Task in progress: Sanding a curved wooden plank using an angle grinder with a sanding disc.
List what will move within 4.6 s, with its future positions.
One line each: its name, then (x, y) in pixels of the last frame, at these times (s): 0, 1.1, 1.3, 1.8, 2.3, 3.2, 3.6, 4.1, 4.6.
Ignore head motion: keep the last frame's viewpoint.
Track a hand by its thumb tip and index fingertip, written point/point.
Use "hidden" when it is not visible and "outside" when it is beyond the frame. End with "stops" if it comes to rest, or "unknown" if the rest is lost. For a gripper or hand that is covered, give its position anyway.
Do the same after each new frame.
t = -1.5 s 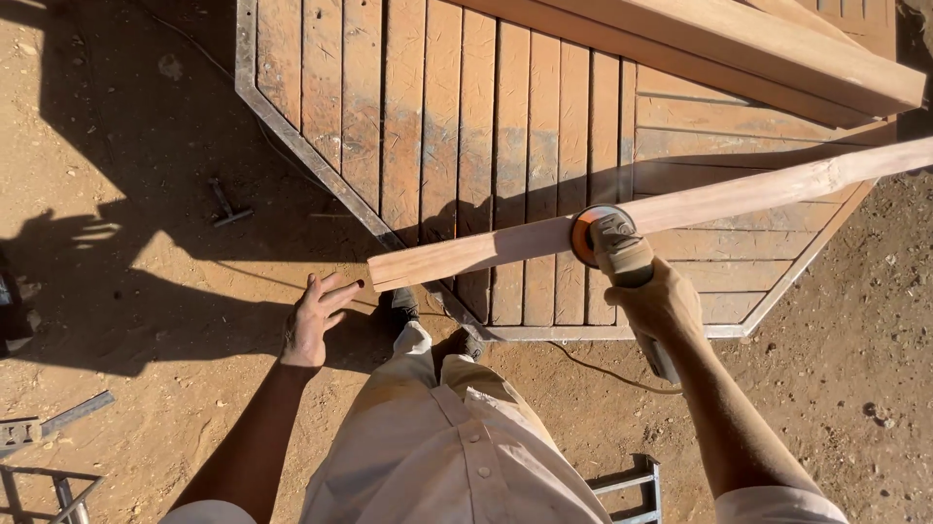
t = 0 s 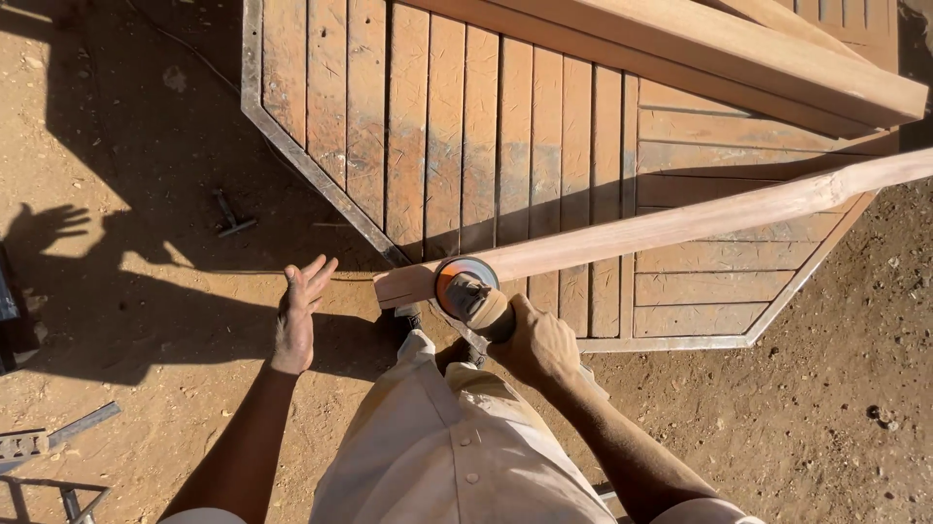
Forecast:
corded angle grinder with orange disc: (496, 319) (757, 267) (870, 249) (588, 309) (918, 237) (838, 235) (745, 260) (751, 268) (674, 288)
long curved wooden plank: (700, 220) (700, 220) (718, 216) (726, 212) (720, 213) (717, 209) (723, 208) (731, 212) (707, 213)
left hand: (286, 265)/(325, 255) (330, 238)/(369, 249) (345, 251)/(374, 255) (372, 286)/(384, 267) (373, 271)/(377, 264) stops
right hand: (497, 336)/(516, 316) (725, 276)/(766, 273) (827, 256)/(856, 264) (599, 329)/(613, 303) (878, 240)/(907, 251) (801, 252)/(814, 250) (726, 288)/(736, 275) (727, 289)/(740, 279) (671, 317)/(682, 292)

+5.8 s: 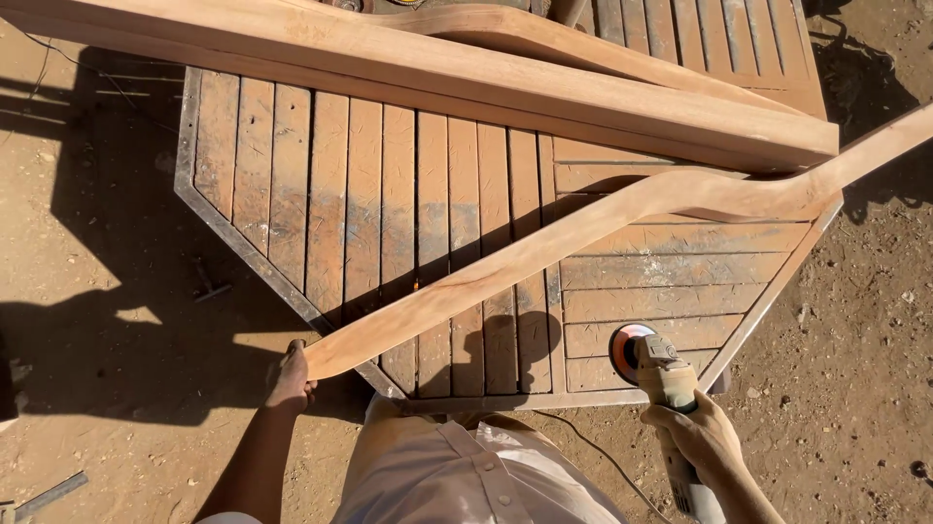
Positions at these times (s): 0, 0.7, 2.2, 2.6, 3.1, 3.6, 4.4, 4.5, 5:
corded angle grinder with orange disc: (672, 400) (563, 320) (511, 338) (625, 273) (596, 296) (532, 336) (583, 292) (641, 257) (638, 261)
long curved wooden plank: (612, 213) (580, 230) (610, 208) (612, 210) (611, 215) (609, 216) (617, 209) (617, 211) (629, 206)
left hand: (293, 337)/(304, 358) (290, 353)/(297, 355) (294, 361)/(304, 365) (292, 361)/(304, 369) (291, 362)/(298, 378) (354, 363)/(337, 324) (381, 365)/(339, 316) (382, 364)/(341, 315) (388, 358)/(345, 315)
right hand: (648, 415)/(663, 415) (531, 342)/(567, 323) (507, 361)/(525, 334) (603, 295)/(620, 285) (578, 317)/(594, 302) (531, 362)/(544, 337) (578, 319)/(588, 297) (623, 278)/(630, 266) (628, 283)/(640, 269)

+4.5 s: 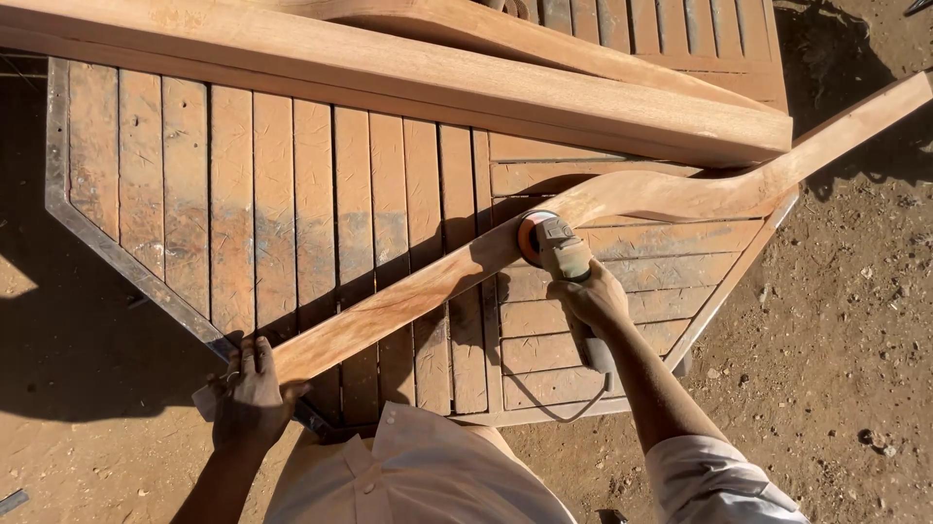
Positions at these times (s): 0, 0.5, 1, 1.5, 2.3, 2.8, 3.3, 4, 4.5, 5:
corded angle grinder with orange disc: (573, 272) (570, 275) (612, 244) (665, 250) (557, 297) (479, 340) (263, 442) (216, 456) (391, 401) (370, 412)
long curved wooden plank: (551, 218) (559, 216) (558, 214) (564, 214) (542, 225) (549, 223) (535, 230) stops
left hand: (309, 383)/(261, 333) (309, 381)/(262, 335) (304, 387)/(261, 335) (304, 389)/(263, 334) (247, 410)/(227, 369) (238, 405)/(215, 372) (85, 397)/(170, 378) outside/(82, 452) outside/(79, 470) (23, 440)/(109, 417)
right hand: (552, 297)/(563, 280) (558, 302)/(574, 283) (590, 265)/(603, 254) (633, 260)/(653, 257) (530, 315)/(550, 304) (451, 364)/(473, 352) (246, 492)/(286, 441) (217, 497)/(246, 443) (359, 426)/(389, 411) (341, 436)/(376, 412)

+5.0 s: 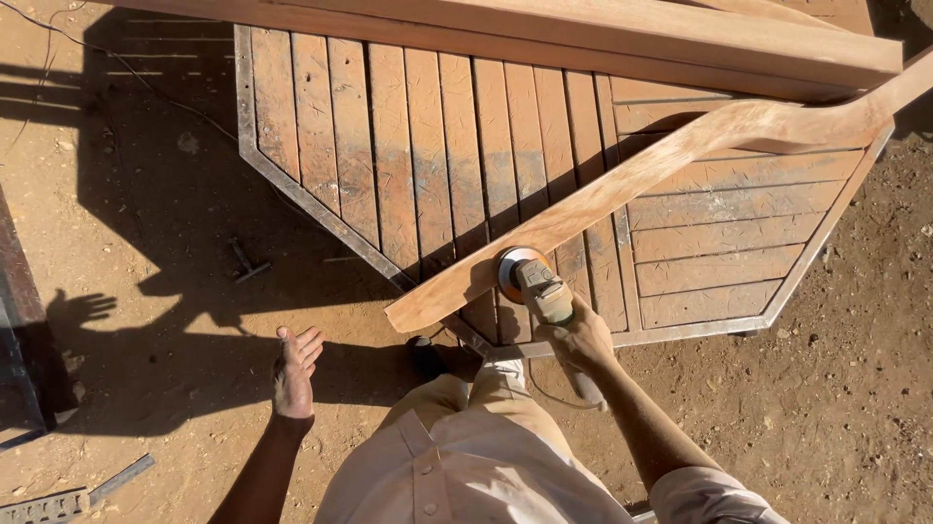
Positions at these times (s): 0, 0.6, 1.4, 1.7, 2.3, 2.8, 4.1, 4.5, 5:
corded angle grinder with orange disc: (553, 310) (509, 351) (642, 266) (540, 320) (581, 278) (652, 177) (646, 321) (698, 287) (611, 290)
left hand: (277, 330)/(315, 328) (301, 327)/(337, 330) (375, 298)/(374, 312) (334, 315)/(359, 318) (248, 358)/(286, 351) (286, 402)/(320, 393) (426, 342)/(413, 281) (423, 362)/(407, 309) (392, 320)/(368, 300)
right hand: (532, 330)/(553, 313) (508, 378)/(507, 333) (609, 268)/(625, 268) (529, 336)/(531, 327) (559, 296)/(572, 284) (629, 197)/(650, 189) (623, 344)/(644, 334) (659, 294)/(698, 299) (588, 315)/(616, 280)

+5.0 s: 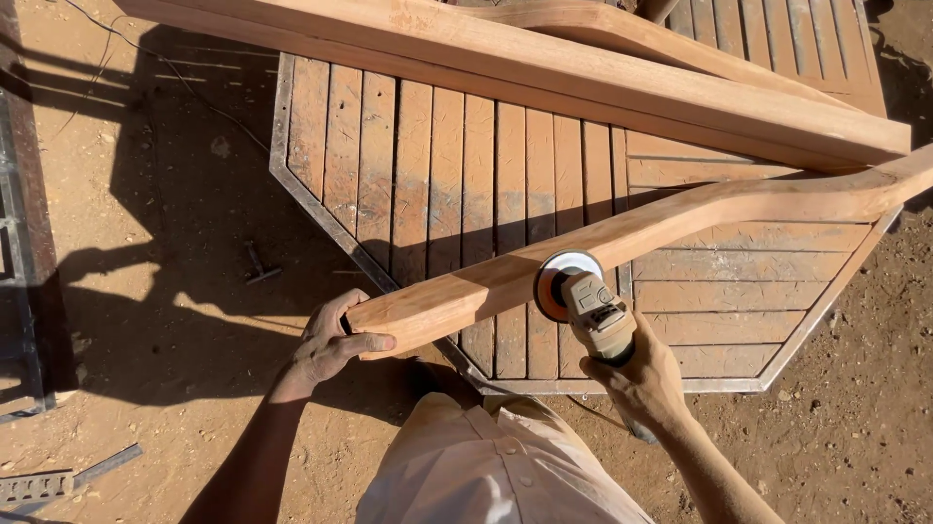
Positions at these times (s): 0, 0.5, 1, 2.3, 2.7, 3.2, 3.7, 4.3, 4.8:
corded angle grinder with orange disc: (605, 338) (549, 331) (665, 325) (617, 350) (553, 341) (748, 365) (729, 402) (712, 410) (689, 379)
long curved wooden plank: (663, 220) (669, 220) (670, 220) (678, 229) (675, 233) (676, 242) (672, 237) (516, 273) (459, 291)
left hand: (393, 343)/(372, 321) (397, 342)/(375, 320) (390, 348)/(373, 324) (398, 370)/(373, 342) (410, 382)/(384, 345) (405, 402)/(397, 358) (505, 348)/(495, 300) (292, 382)/(282, 334) (308, 368)/(292, 321)
right hand: (580, 359)/(611, 328) (543, 364)/(561, 324) (643, 347)/(665, 327) (610, 386)/(624, 356) (544, 376)/(566, 335) (718, 369)/(746, 367) (702, 411)/(720, 414) (683, 416)/(697, 418) (658, 380)/(681, 387)

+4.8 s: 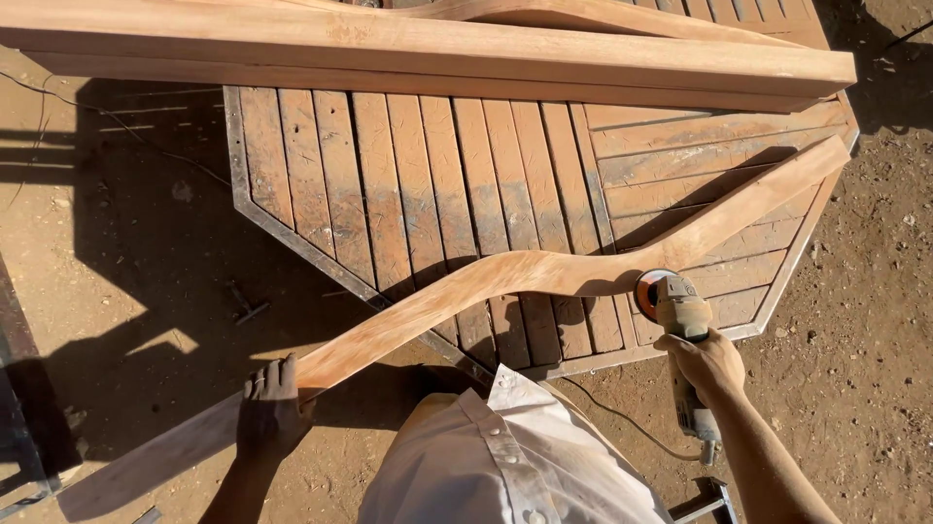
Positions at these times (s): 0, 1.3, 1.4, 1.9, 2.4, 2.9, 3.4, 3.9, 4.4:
corded angle grinder with orange disc: (688, 339) (536, 322) (486, 339) (628, 327) (484, 330) (598, 291) (562, 315) (758, 276) (694, 301)
left hand: (313, 399)/(288, 355) (344, 388)/(334, 337) (342, 388)/(332, 336) (344, 383)/(333, 335) (345, 384)/(329, 334) (348, 383)/(326, 336) (440, 327)/(416, 287) (430, 326)/(403, 281) (431, 325)/(401, 281)
right hand: (659, 346)/(682, 348) (524, 350)/(548, 328) (492, 360)/(504, 336) (600, 330)/(628, 335) (480, 358)/(503, 328) (570, 291)/(598, 297) (557, 341)/(581, 317) (736, 286)/(753, 284) (683, 319)/(696, 308)

